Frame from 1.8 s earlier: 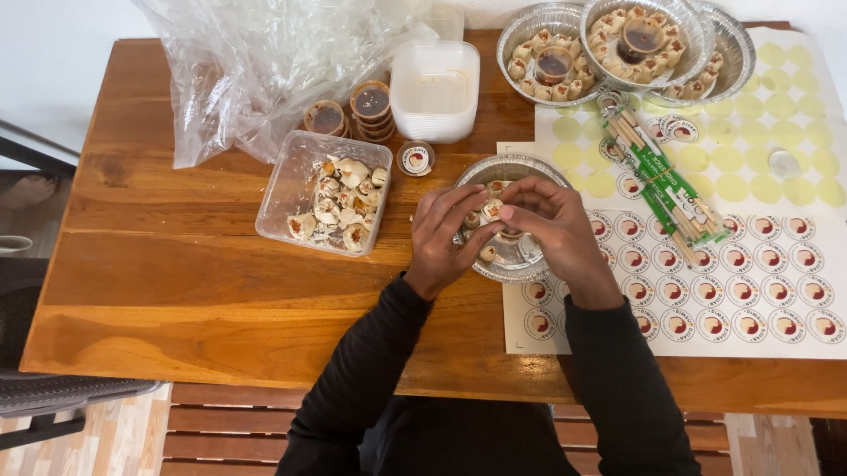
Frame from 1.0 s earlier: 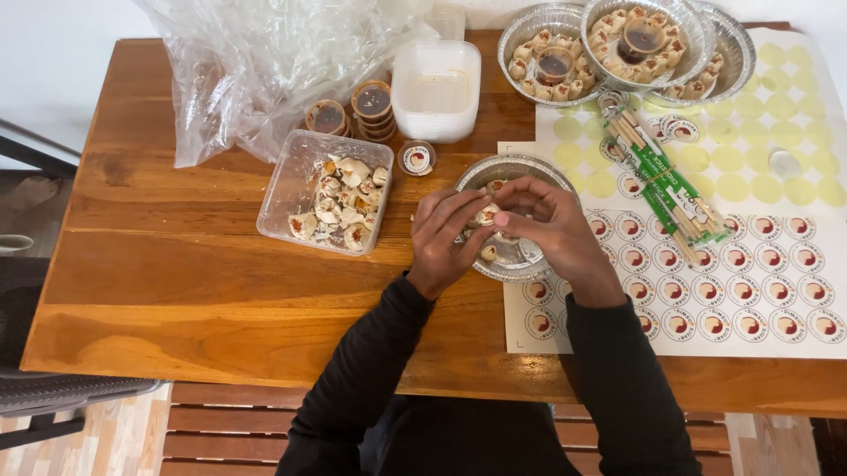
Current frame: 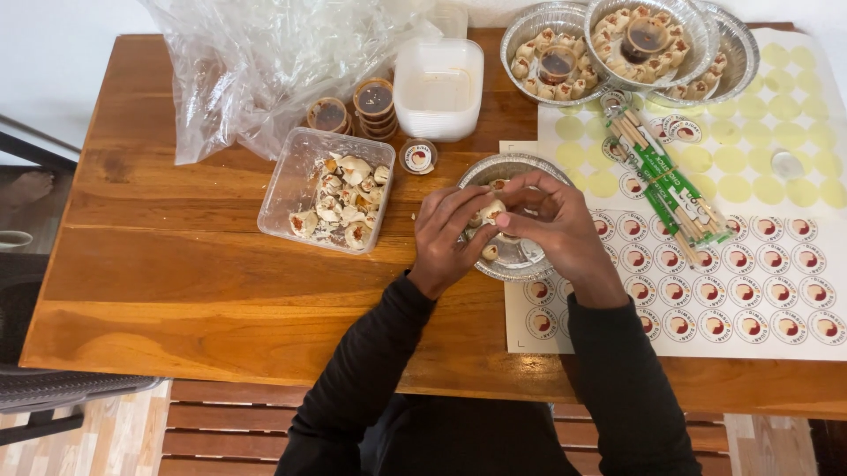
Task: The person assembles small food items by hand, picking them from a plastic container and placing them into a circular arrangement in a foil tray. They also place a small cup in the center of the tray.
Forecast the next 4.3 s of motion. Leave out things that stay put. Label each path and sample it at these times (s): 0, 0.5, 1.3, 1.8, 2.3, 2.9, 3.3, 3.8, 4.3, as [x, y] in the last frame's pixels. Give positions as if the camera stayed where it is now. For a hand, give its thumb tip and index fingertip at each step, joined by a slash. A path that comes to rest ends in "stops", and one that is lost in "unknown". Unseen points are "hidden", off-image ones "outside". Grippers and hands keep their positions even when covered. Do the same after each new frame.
small white dumpling with orange topping: [491, 210] [488, 209] hidden hidden hidden [507, 257] stops
left hand: [503, 219]/[491, 196] [497, 216]/[485, 199] [470, 220]/[488, 207] [474, 221]/[488, 211] [473, 224]/[488, 214] [475, 225]/[486, 219] [476, 220]/[484, 215] [330, 175]/[324, 153] [339, 166]/[326, 155]
right hand: [495, 222]/[500, 189] [480, 229]/[488, 194] [505, 266]/[501, 251] [506, 266]/[502, 253] [513, 262]/[508, 258] [515, 261]/[508, 255] [519, 208]/[510, 190] [515, 214]/[511, 202] [513, 218]/[513, 205]

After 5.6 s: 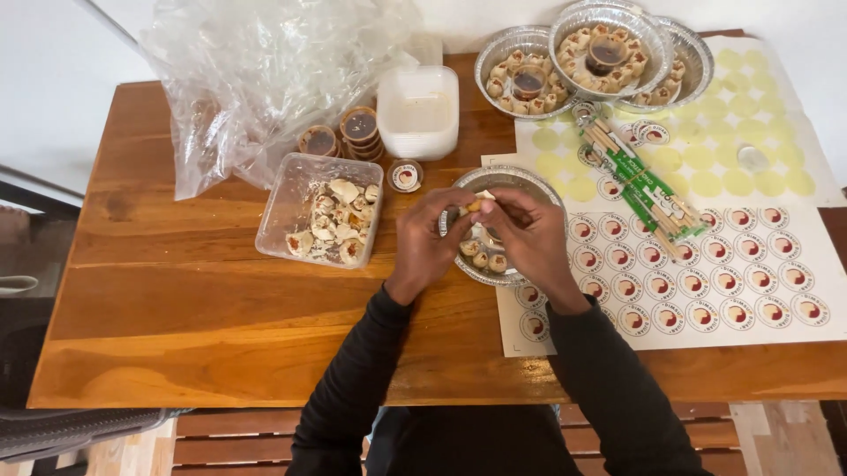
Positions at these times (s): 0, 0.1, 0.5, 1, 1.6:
small white dumpling with orange topping: [478, 202] [478, 203] [472, 209] [455, 212] [460, 214]
left hand: [479, 213]/[473, 197] [476, 215]/[470, 199] [470, 220]/[461, 202] [451, 212]/[449, 194] [451, 209]/[452, 212]
right hand: [482, 206]/[479, 196] [484, 205]/[480, 196] [482, 209]/[482, 195] [486, 209]/[485, 197] [465, 221]/[468, 200]

